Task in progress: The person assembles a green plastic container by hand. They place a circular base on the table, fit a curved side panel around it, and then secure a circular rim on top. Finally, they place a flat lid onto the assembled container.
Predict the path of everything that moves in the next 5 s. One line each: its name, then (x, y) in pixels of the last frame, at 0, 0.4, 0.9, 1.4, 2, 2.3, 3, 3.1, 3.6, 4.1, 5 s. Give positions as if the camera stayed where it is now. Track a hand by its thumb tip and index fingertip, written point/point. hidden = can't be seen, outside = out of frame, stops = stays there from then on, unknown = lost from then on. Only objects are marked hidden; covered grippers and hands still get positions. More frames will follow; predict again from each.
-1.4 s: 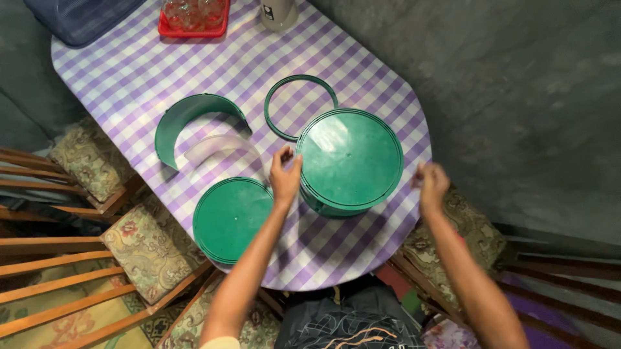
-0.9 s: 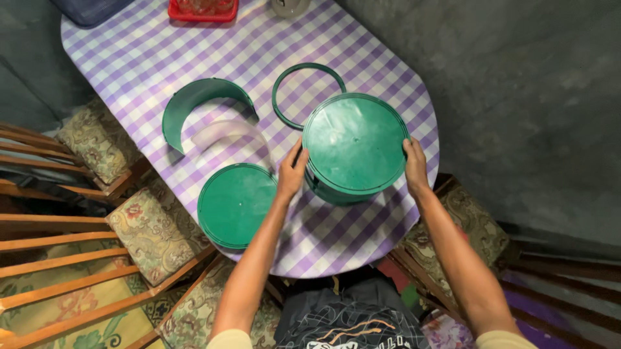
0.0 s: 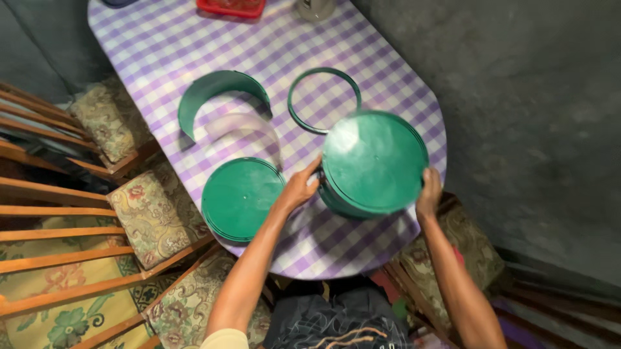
green curved side panel: (220, 81) (220, 81) (220, 81) (220, 81) (220, 81) (215, 83) (203, 57) (198, 49) (293, 30) (398, 49) (411, 85)
left hand: (319, 180)/(322, 153) (309, 179)/(308, 161) (327, 172)/(317, 151) (269, 183)/(261, 175) (196, 177)/(187, 174) (185, 132)/(172, 134) (154, 108)/(151, 106) (142, 101)/(138, 98) (200, 87)/(196, 82) (317, 114)/(302, 84) (326, 153)/(321, 137)
right hand: (429, 172)/(424, 169) (429, 167)/(437, 151) (389, 143)/(399, 125) (387, 138)/(399, 122) (256, 207)/(253, 186) (259, 202)/(257, 187) (247, 188)/(246, 163) (242, 178)/(243, 152) (336, 93)/(340, 78) (443, 98)/(427, 99) (467, 106)/(438, 119)

